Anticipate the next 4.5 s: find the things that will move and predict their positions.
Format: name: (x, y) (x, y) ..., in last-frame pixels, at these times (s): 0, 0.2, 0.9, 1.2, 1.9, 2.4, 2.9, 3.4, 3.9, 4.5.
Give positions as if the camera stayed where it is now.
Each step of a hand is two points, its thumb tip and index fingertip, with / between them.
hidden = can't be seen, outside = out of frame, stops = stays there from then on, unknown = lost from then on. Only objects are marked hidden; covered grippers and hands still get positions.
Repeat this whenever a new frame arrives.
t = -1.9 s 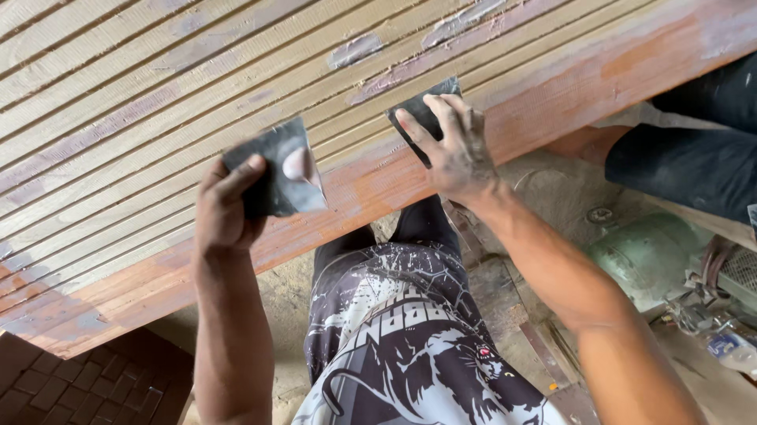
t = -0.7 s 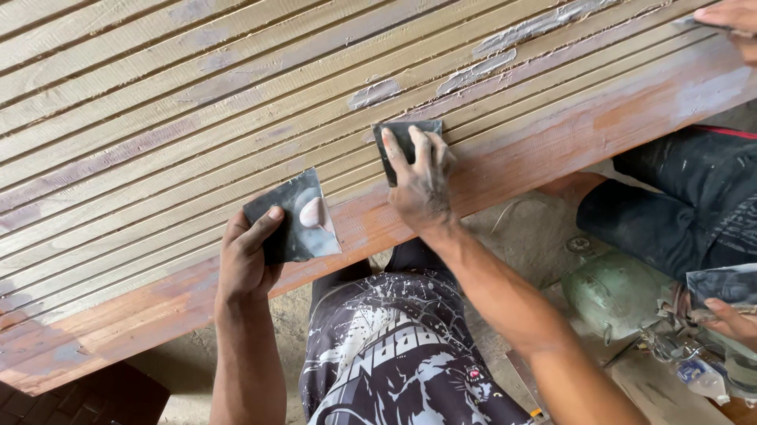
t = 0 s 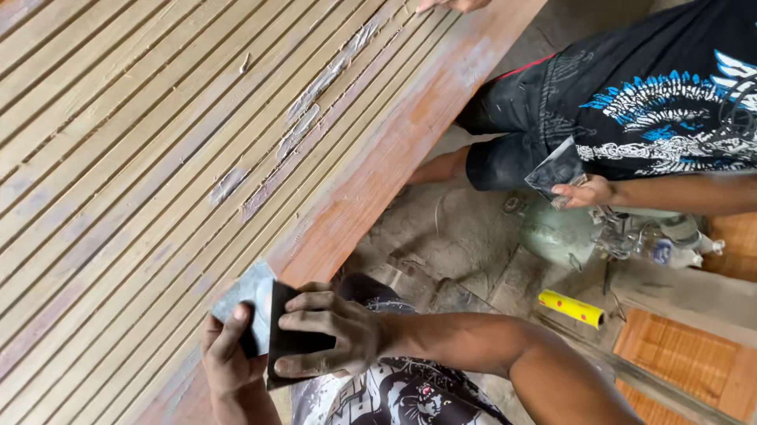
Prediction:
wide metal scraper with pink putty: (248, 309) (257, 340) outside outside (371, 420) (380, 422) (292, 386) (362, 373) (265, 354) (266, 347)
dark metal scraper blade: (298, 335) (315, 329) (423, 416) outside outside outside (376, 328) (384, 321) (345, 315) (336, 314)
left hand: (239, 309)/(242, 291) (253, 346)/(251, 319) outside/(320, 410) outside outside/(353, 397) outside/(356, 398) (274, 398)/(270, 355) (349, 376)/(357, 330) (243, 360)/(244, 331) (250, 364)/(237, 325)
right hand: (292, 378)/(283, 367) (321, 368)/(300, 357) (432, 414)/(418, 419) outside (474, 420)/outside outside (400, 331)/(377, 315) (392, 286)/(334, 264) (330, 286)/(321, 248) (350, 328)/(300, 263)

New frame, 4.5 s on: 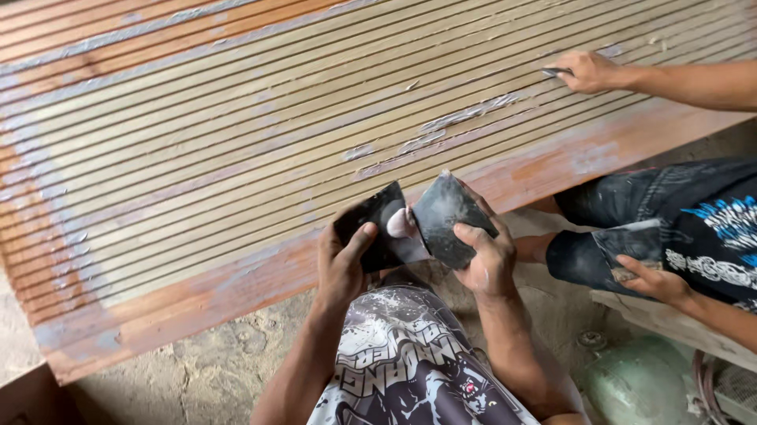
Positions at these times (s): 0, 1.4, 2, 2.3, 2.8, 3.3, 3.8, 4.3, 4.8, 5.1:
wide metal scraper with pink putty: (381, 229) (262, 223) (384, 252) (380, 234) (401, 231) (426, 230) (430, 223) (432, 190) (475, 150) (502, 137)
dark metal scraper blade: (453, 220) (412, 256) (428, 264) (463, 250) (490, 274) (517, 274) (529, 244) (526, 210) (555, 184) (588, 185)
left hand: (370, 228)/(370, 206) (249, 224)/(260, 203) (368, 241)/(379, 222) (366, 225)/(373, 207) (392, 221)/(398, 215) (417, 218)/(422, 209) (423, 211)/(426, 204) (427, 179)/(431, 171) (475, 138)/(478, 133) (500, 124)/(502, 121)
right hand: (461, 229)/(450, 178) (422, 263)/(393, 239) (422, 282)/(422, 265) (459, 258)/(448, 239) (488, 284)/(485, 260) (508, 278)/(520, 253) (517, 253)/(530, 222) (520, 226)/(524, 189) (551, 195)/(557, 166) (607, 175)/(614, 160)

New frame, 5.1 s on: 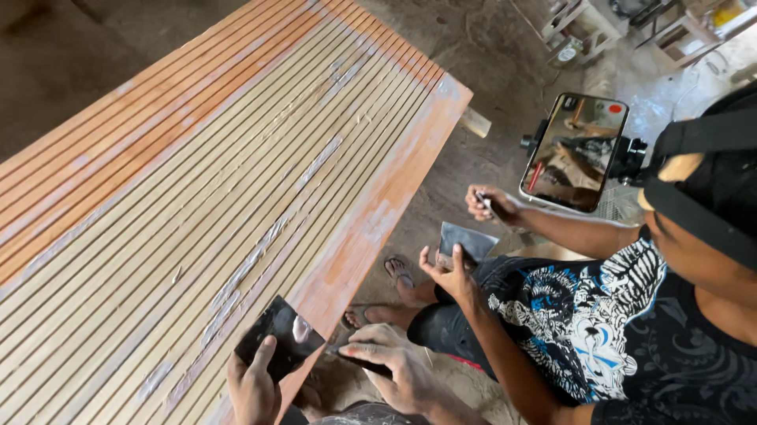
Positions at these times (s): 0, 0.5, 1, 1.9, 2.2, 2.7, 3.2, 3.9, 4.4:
wide metal scraper with pink putty: (279, 340) (304, 258) (331, 240) (321, 291) (325, 363) outside outside outside outside
dark metal scraper blade: (362, 359) (386, 309) (402, 272) (410, 321) (419, 389) outside outside outside (312, 402)
left hand: (267, 335)/(271, 321) (295, 257)/(294, 246) (327, 234)/(321, 212) (315, 289)/(312, 267) (315, 360)/(309, 332) outside outside outside outside
right hand: (372, 332)/(369, 315) (455, 199)/(459, 191) (405, 281)/(394, 263) (422, 336)/(398, 313) (428, 398)/(404, 379) outside outside outside (325, 418)/(290, 409)

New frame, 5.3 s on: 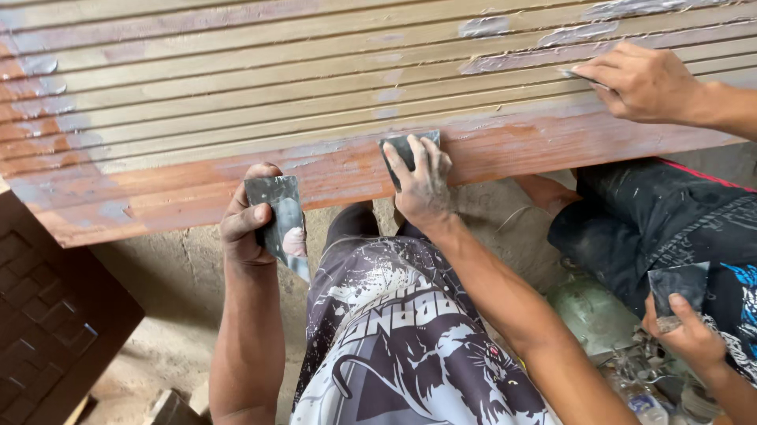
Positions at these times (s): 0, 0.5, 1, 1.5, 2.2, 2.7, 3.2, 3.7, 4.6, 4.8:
wide metal scraper with pink putty: (278, 221) (263, 231) (259, 249) (263, 262) (419, 290) (437, 328) (333, 246) (295, 219) (284, 224) (294, 225)
dark metal scraper blade: (409, 156) (398, 143) (381, 170) (362, 160) (456, 344) (505, 375) (470, 209) (476, 179) (453, 193) (403, 191)
left hand: (262, 210)/(271, 170) (248, 225)/(255, 187) (244, 241)/(250, 205) (248, 258)/(253, 221) (407, 291)/(417, 251) (435, 318)/(460, 287) (325, 241)/(341, 207) (286, 213)/(302, 185) (277, 213)/(292, 185) (288, 212)/(303, 185)
right hand: (398, 174)/(387, 148) (393, 164)/(386, 134) (376, 186)/(358, 160) (365, 181)/(349, 152) (446, 336)/(449, 346) (518, 401)/(488, 398) (463, 232)/(450, 202) (473, 194)/(471, 163) (441, 207)/(444, 176) (397, 209)/(399, 178)

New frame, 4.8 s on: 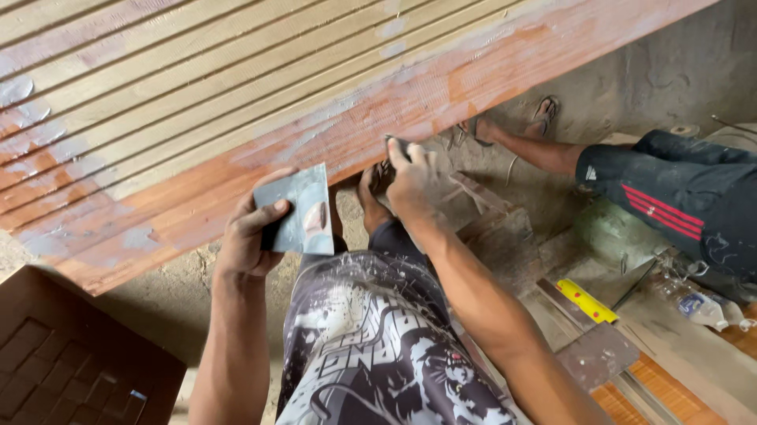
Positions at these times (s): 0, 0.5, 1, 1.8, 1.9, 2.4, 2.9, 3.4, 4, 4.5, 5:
wide metal scraper with pink putty: (296, 211) (491, 263) (569, 260) (686, 173) (730, 195) (747, 193) (726, 92) (710, 34) outside outside outside
dark metal scraper blade: (402, 150) (566, 358) (637, 279) outside outside outside outside outside outside (601, 68) (653, 26)
left hand: (285, 199)/(294, 169) (485, 252)/(495, 208) (582, 249)/(589, 215) (701, 165)/(686, 117) (750, 190)/(734, 141) outside/(752, 131) (737, 78)/(737, 44) (736, 14)/(725, 9) outside outside outside
right hand: (401, 171)/(394, 138) (537, 370)/(571, 379) (620, 288)/(635, 265) outside outside outside outside outside outside outside outside

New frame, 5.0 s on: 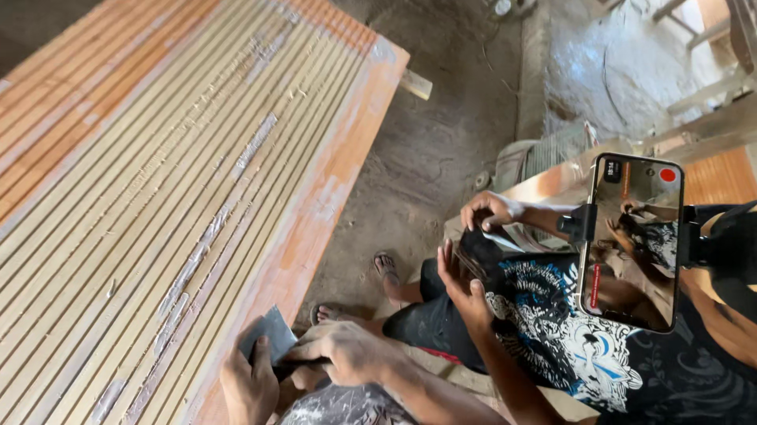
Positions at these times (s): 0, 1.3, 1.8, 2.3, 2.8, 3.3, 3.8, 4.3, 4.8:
wide metal scraper with pink putty: (267, 339) (292, 347) (319, 421) outside outside outside outside outside (321, 366)
dark metal scraper blade: (302, 360) (334, 349) (376, 408) (395, 406) (398, 301) (368, 219) (329, 283) (348, 237) (349, 327)
left hand: (260, 340)/(257, 324) (281, 351)/(285, 319) (301, 409)/(317, 381) outside/(261, 400) outside outside outside/(292, 414) outside/(282, 415) (308, 371)/(304, 345)
right hand: (486, 265)/(448, 246) (332, 374)/(324, 366) (392, 413)/outside (413, 414)/(381, 424) (402, 305)/(377, 294) (371, 214)/(360, 204) (338, 299)/(330, 278) (350, 246)/(343, 235) (379, 345)/(351, 330)

